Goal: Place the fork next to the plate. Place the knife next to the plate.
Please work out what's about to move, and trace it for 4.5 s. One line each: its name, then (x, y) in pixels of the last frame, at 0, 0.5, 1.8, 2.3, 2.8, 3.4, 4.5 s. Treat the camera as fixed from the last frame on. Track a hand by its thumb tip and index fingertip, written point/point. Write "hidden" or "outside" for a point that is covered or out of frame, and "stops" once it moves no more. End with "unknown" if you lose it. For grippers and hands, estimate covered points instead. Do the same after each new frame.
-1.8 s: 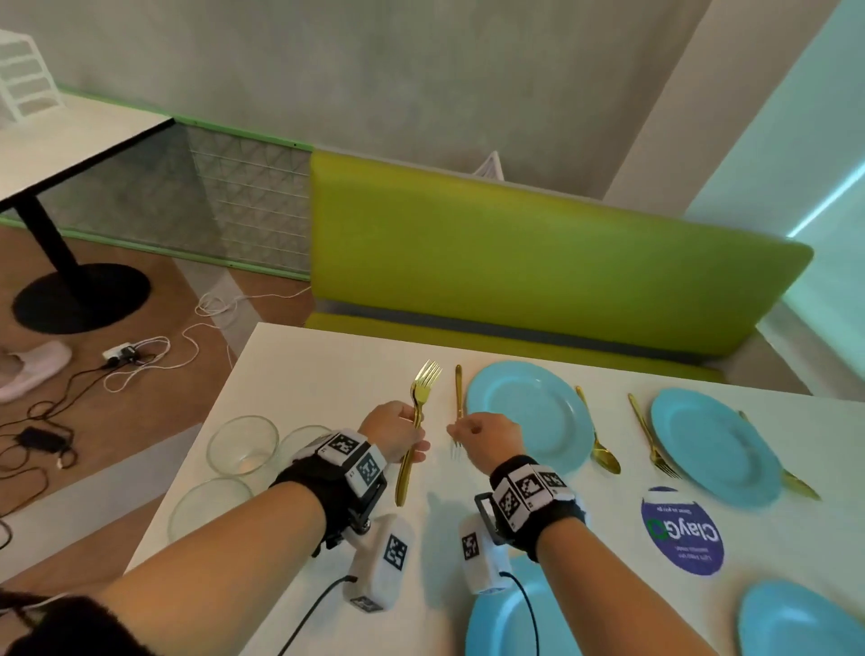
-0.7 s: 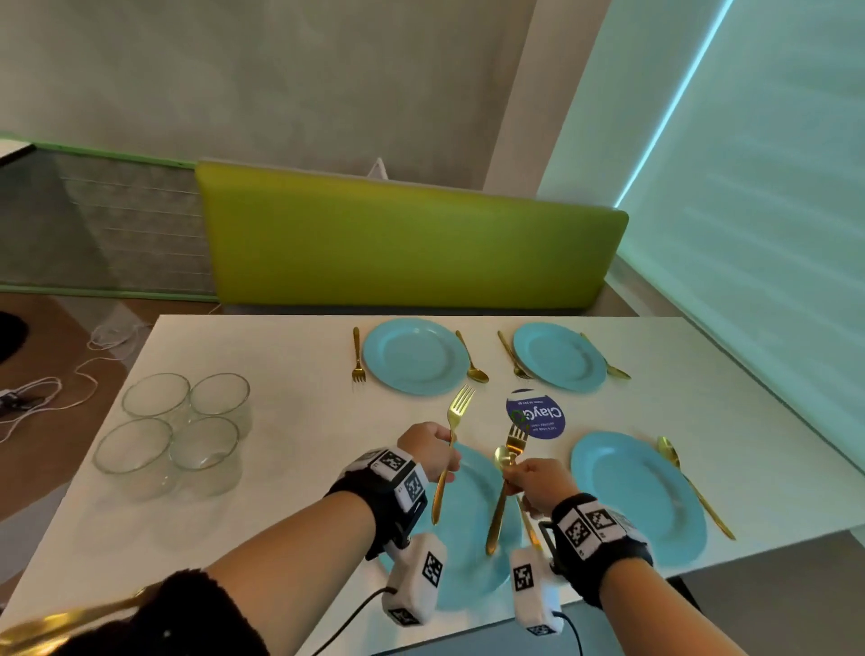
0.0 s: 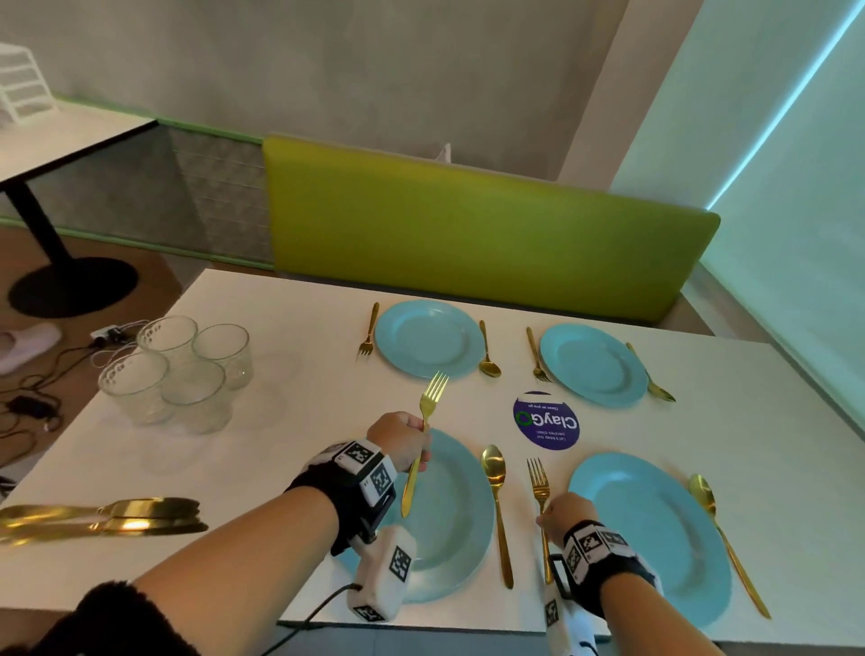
gold fork: (422, 438) (417, 442) (395, 457) (258, 474) (271, 483) (290, 471) (256, 468)
gold knife: (105, 518) (105, 518) (105, 518) (105, 518) hidden hidden (158, 510)
gold knife: (105, 522) (105, 522) (105, 522) (105, 522) (105, 522) (105, 522) (177, 511)
left hand: (427, 441)/(428, 434) (420, 442)/(421, 437) (405, 444)/(406, 448) (283, 455)/(296, 461) (199, 465)/(211, 467) (188, 455)/(188, 455) (77, 523)/(100, 500)
right hand: (537, 506)/(548, 514) (558, 513)/(562, 513) (400, 464)/(404, 470) (291, 474)/(286, 482) (299, 491)/(319, 497) (321, 495)/(343, 504) (267, 481)/(301, 476)

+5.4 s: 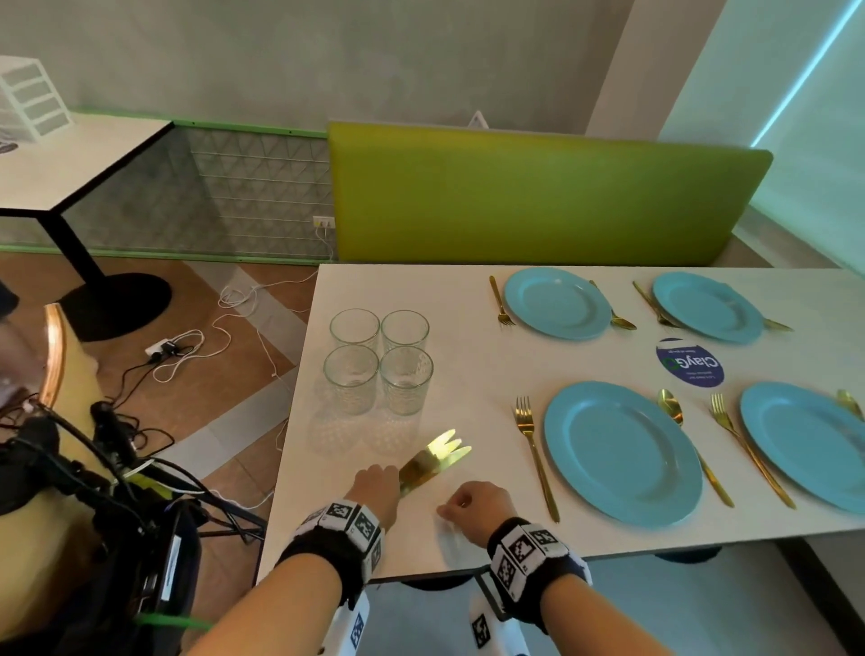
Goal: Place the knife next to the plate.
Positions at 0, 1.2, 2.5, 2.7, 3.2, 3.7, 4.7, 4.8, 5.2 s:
gold knife: (422, 468) (507, 440) (513, 439) (515, 441) (517, 441) (518, 442) (528, 462) stops
gold knife: (422, 468) (464, 422) (459, 426) (460, 428) (462, 429) (463, 429) (467, 437) stops
left hand: (388, 494)/(388, 476) (459, 445)/(470, 447) (463, 429)/(469, 438) (464, 432)/(470, 442) (465, 434)/(470, 443) (466, 431)/(472, 441) (470, 436)/(477, 448) stops
right hand: (437, 502)/(448, 510) (506, 446)/(502, 458) (529, 467)/(526, 475) (531, 468)/(526, 475) (534, 468)/(531, 473) (533, 476)/(531, 480) (549, 477)/(547, 488) (549, 479)/(547, 491) (555, 485)/(554, 499)

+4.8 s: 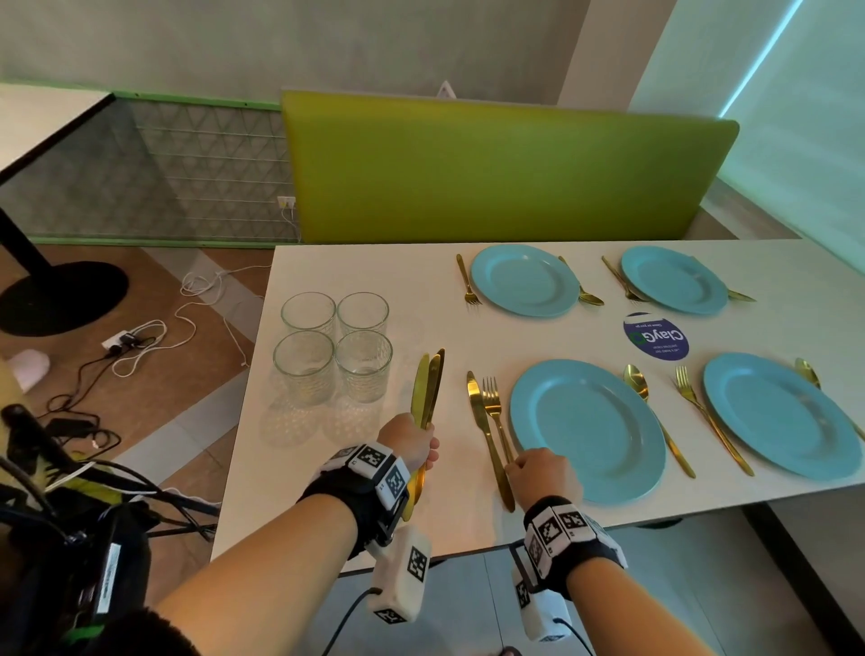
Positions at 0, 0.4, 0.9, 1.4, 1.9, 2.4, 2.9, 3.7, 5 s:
gold fork: (499, 426) (500, 427) (493, 406) stops
gold knife: (430, 406) (429, 407) (435, 409) (475, 406) (583, 360) (659, 407) (660, 406) (660, 409) (668, 394)
gold knife: hidden hidden hidden hidden hidden (585, 347) (601, 351) (603, 354) (602, 311)
gold knife: (419, 426) (417, 426) (425, 429) (465, 405) (551, 366) (570, 358) (586, 361) (588, 361) (565, 316)
left hand: (432, 422)/(437, 435) (430, 421)/(436, 433) (437, 424)/(443, 436) (487, 414)/(493, 423) (561, 368)/(574, 373) (575, 354)/(588, 362) (590, 366)/(606, 364) (595, 363)/(601, 362) (562, 325)/(575, 320)
right hand: (513, 460)/(512, 472) (519, 466)/(519, 479) (507, 467)/(506, 474) (482, 423)/(493, 437) (604, 388)/(607, 400) (713, 442)/(703, 449) (714, 436)/(708, 444) (714, 441)/(714, 449) (579, 331)/(564, 329)

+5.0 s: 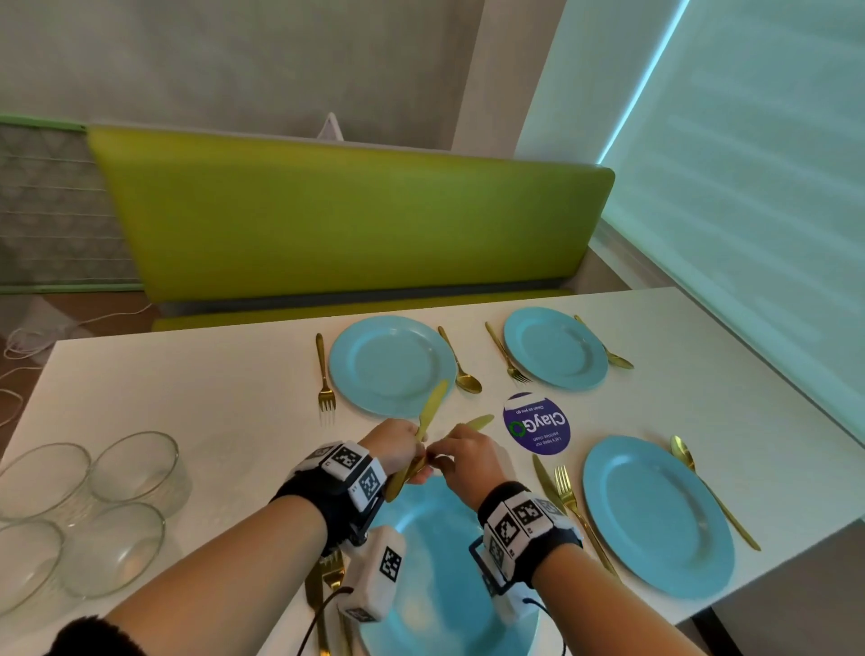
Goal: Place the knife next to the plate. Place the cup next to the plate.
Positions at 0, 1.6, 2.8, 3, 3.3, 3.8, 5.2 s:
gold knife: (457, 434) (487, 336) (497, 360) stops
gold knife: (418, 438) (353, 345) (377, 360) (378, 399) (327, 440) (313, 384) (314, 358)
left hand: (415, 448)/(428, 446) (361, 343)/(365, 342) (369, 381)/(374, 378) (375, 406)/(376, 403) (305, 452)/(311, 437) (187, 383)/(187, 400) (184, 346)/(188, 345)
right hand: (435, 455)/(420, 451) (500, 345)/(505, 346) (421, 345)/(410, 338) (384, 393)/(371, 393) (315, 437)/(303, 437) (314, 391)/(320, 400) (317, 363)/(319, 370)

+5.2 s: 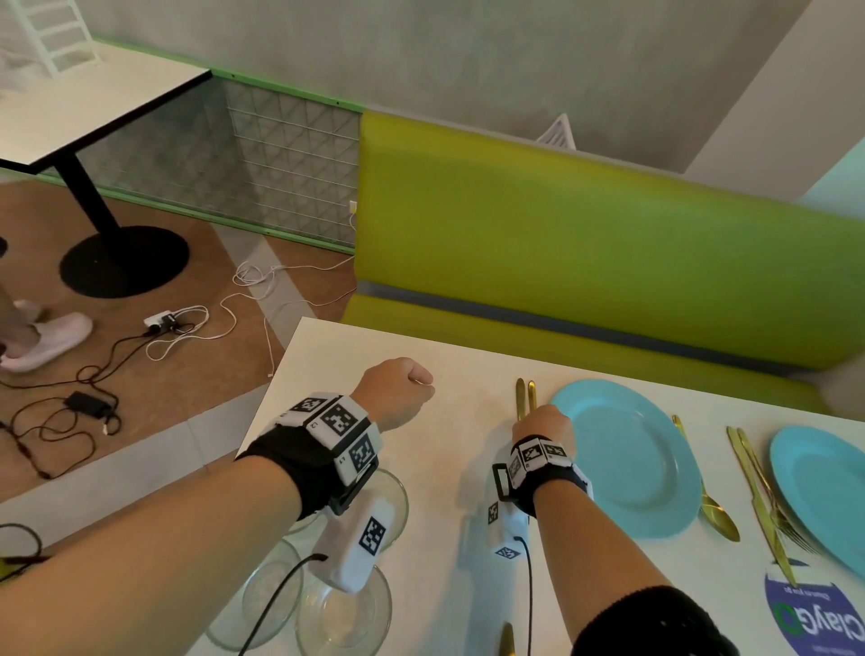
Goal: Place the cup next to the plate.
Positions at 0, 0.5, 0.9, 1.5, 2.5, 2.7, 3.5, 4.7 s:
gold knife: (520, 410) (517, 430) (518, 449) stops
clear drinking glass: (257, 598) (257, 598) (257, 598) (246, 603) outside outside outside outside
clear drinking glass: (343, 613) (343, 613) (343, 613) (340, 619) outside outside outside outside
left hand: (429, 384)/(431, 382) (425, 405)/(431, 401) (266, 503)/(270, 451) outside/(253, 543) outside/(572, 604) outside/(707, 585) outside/(811, 560) outside/(836, 569)
right hand: (533, 426)/(529, 431) (517, 429)/(523, 435) (420, 621)/(445, 564) outside/(385, 561) outside outside outside outside

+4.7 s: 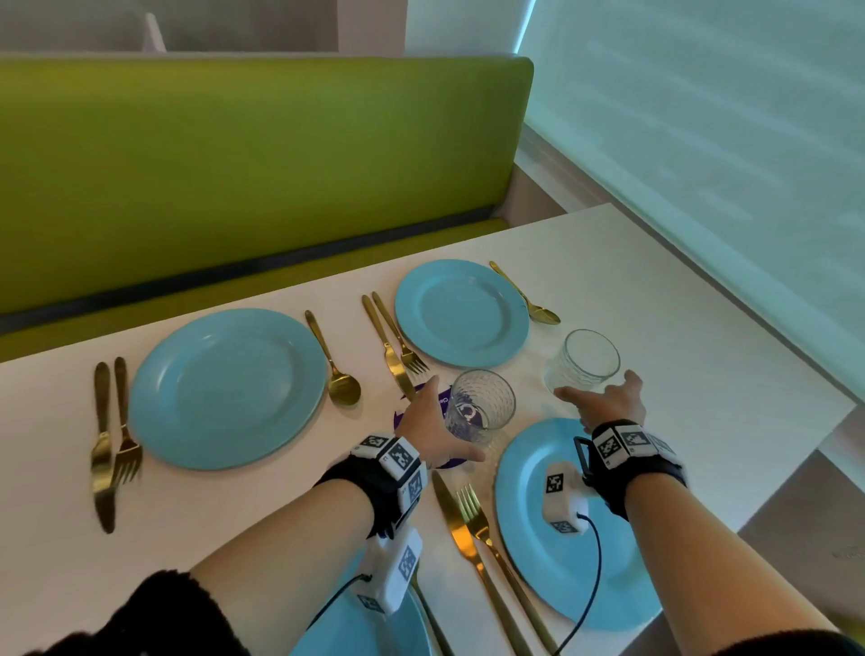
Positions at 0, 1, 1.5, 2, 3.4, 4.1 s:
clear drinking glass: outside outside outside outside (105, 560) (103, 593)
clear drinking glass: outside outside outside outside (370, 453) (350, 471)
left hand: (486, 453)/(435, 374) outside outside outside (176, 588)/(155, 497) (172, 617)/(164, 498)
right hand: (555, 387)/(624, 371) outside outside outside (335, 483)/(417, 452) (345, 529)/(450, 469)

